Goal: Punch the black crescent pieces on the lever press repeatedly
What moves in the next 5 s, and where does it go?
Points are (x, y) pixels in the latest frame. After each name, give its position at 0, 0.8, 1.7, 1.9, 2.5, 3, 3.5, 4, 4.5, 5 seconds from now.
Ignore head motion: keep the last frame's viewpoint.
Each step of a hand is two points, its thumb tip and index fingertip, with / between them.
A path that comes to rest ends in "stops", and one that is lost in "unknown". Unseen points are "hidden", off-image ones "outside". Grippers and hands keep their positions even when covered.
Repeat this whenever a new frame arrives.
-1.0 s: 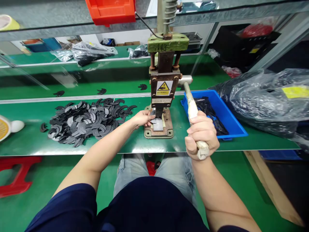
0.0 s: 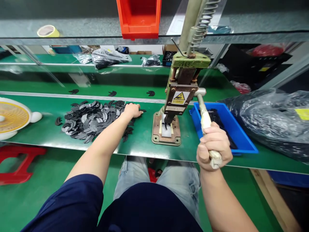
tape-wrapped press lever: (206, 122) (205, 122) (209, 121) (258, 76) (259, 84) stops
black crescent piece: (164, 119) (164, 119) (164, 119) (164, 121) (160, 141) (163, 145) (167, 149) (187, 123) hidden hidden
black crescent piece: (142, 111) (158, 119) (160, 120) (160, 119) (167, 142) (167, 143) (168, 141) (188, 118) hidden hidden
thin black plastic clip: (166, 125) (166, 125) (166, 125) (166, 124) (170, 143) (173, 146) (174, 147) (195, 118) hidden hidden
left hand: (143, 112)/(139, 109) (161, 122)/(157, 122) (163, 123)/(159, 124) (163, 123)/(159, 124) (166, 141)/(157, 142) (165, 141)/(158, 138) (169, 143)/(164, 139) (160, 143)/(157, 147) (159, 147)/(157, 150) (159, 147)/(157, 151)
right hand: (198, 143)/(204, 148) (198, 144)/(204, 148) (208, 138)/(215, 137) (258, 94)/(274, 55) (164, 144)/(165, 140) (169, 148)/(168, 144) (172, 150)/(171, 146) (193, 120)/(192, 120) (214, 85)/(216, 83) (210, 121)/(214, 117)

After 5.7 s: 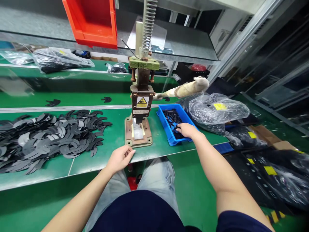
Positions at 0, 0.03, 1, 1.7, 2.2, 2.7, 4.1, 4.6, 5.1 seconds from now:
tape-wrapped press lever: (182, 91) (182, 91) (182, 91) (182, 91) (181, 91) (164, 118) stops
thin black plastic clip: (178, 128) (178, 128) (142, 152) (141, 144) (135, 126) (136, 126) hidden hidden hidden
black crescent piece: hidden hidden hidden hidden hidden hidden (118, 120) (130, 124) (129, 121)
left hand: (134, 151)/(132, 154) (134, 151)/(132, 154) (141, 155)/(144, 151) (141, 149)/(139, 144) (133, 127)/(135, 127) (135, 127)/(137, 128) (119, 123)/(120, 120) (134, 126)/(131, 121) (129, 123)/(128, 122)
right hand: (174, 130)/(177, 129) (175, 130)/(177, 129) (148, 151)/(146, 152) (146, 147)/(143, 142) (190, 90)/(181, 77) (162, 138)/(165, 142) stops

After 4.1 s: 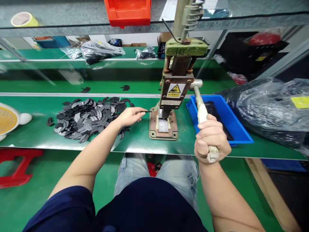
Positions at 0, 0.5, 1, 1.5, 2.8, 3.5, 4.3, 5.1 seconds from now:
tape-wrapped press lever: (203, 116) (203, 116) (204, 116) (204, 116) (201, 115) (199, 115) (198, 114) (246, 71)
black crescent piece: (145, 111) (157, 117) (156, 114) (160, 114) (158, 116) (158, 116) (158, 116) (156, 119)
black crescent piece: hidden hidden hidden hidden (137, 105) (149, 117) (157, 115) (156, 117)
left hand: (145, 115)/(147, 112) (160, 119)/(157, 113) (156, 115)/(154, 114) (162, 117)/(157, 117) (137, 110)/(135, 104) (149, 119)/(147, 120) (160, 118)/(155, 119) (158, 118)/(153, 121)
right hand: (200, 140)/(201, 144) (199, 140)/(200, 144) (198, 140)/(200, 144) (199, 141)/(200, 144) (197, 139)/(200, 143) (197, 140)/(201, 142) (198, 139)/(203, 143) (237, 99)/(254, 73)

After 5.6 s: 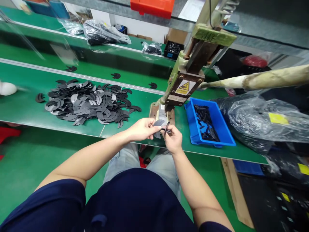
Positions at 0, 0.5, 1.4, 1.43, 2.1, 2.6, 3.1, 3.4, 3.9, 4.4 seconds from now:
thin black plastic clip: (167, 131) (170, 134) (189, 127) (192, 125) hidden hidden hidden hidden hidden hidden
black crescent piece: (160, 126) (163, 133) (186, 125) (188, 123) hidden hidden hidden hidden hidden hidden
black crescent piece: (166, 129) (165, 132) (185, 126) (187, 123) hidden hidden hidden hidden hidden hidden
thin black plastic clip: hidden hidden hidden hidden hidden hidden (203, 128) (215, 125) (174, 138) (169, 139)
left hand: (164, 128)/(156, 130) (164, 126)/(156, 127) (163, 127)/(157, 130) (160, 126)/(155, 129) (151, 133)/(149, 135) (152, 134)/(149, 136) (153, 134)/(149, 136) (153, 132)/(149, 134) (171, 143)/(172, 139) (167, 143)/(169, 139)
right hand: (161, 131)/(162, 129) (166, 135)/(164, 133) (191, 129)/(188, 126) (193, 126)/(190, 124) (217, 81)/(218, 83) (200, 125)/(203, 121) (199, 128)/(202, 129) (214, 122)/(214, 123) (178, 137)/(177, 134) (174, 142)/(173, 137)

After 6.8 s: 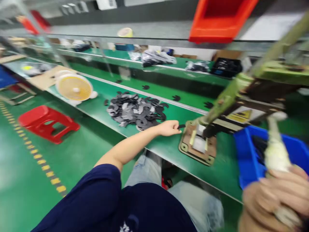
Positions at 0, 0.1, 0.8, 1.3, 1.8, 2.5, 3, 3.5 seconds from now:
black crescent piece: (182, 127) (186, 131) (201, 134) (202, 134) (206, 135) stops
black crescent piece: hidden hidden (174, 128) (174, 128) (176, 128) (181, 125) (192, 128) (199, 133)
left hand: (183, 133)/(176, 131) (185, 136)/(178, 133) (203, 137)/(196, 137) (204, 138)/(199, 137) (176, 127)/(179, 123) (178, 126)/(180, 125) (193, 132)/(187, 133) (199, 136)/(193, 136)

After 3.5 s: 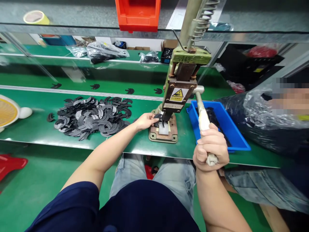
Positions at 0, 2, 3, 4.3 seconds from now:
tape-wrapped press lever: (204, 121) hidden (263, 81) (263, 81)
thin black plastic clip: (163, 123) hidden (168, 146) (173, 147)
black crescent piece: (162, 119) (161, 140) (163, 149) (163, 150)
black crescent piece: (158, 117) (163, 142) stops
left hand: (160, 120)/(156, 121) (165, 140)/(160, 142) (163, 140)/(158, 146) (166, 143)/(162, 144)

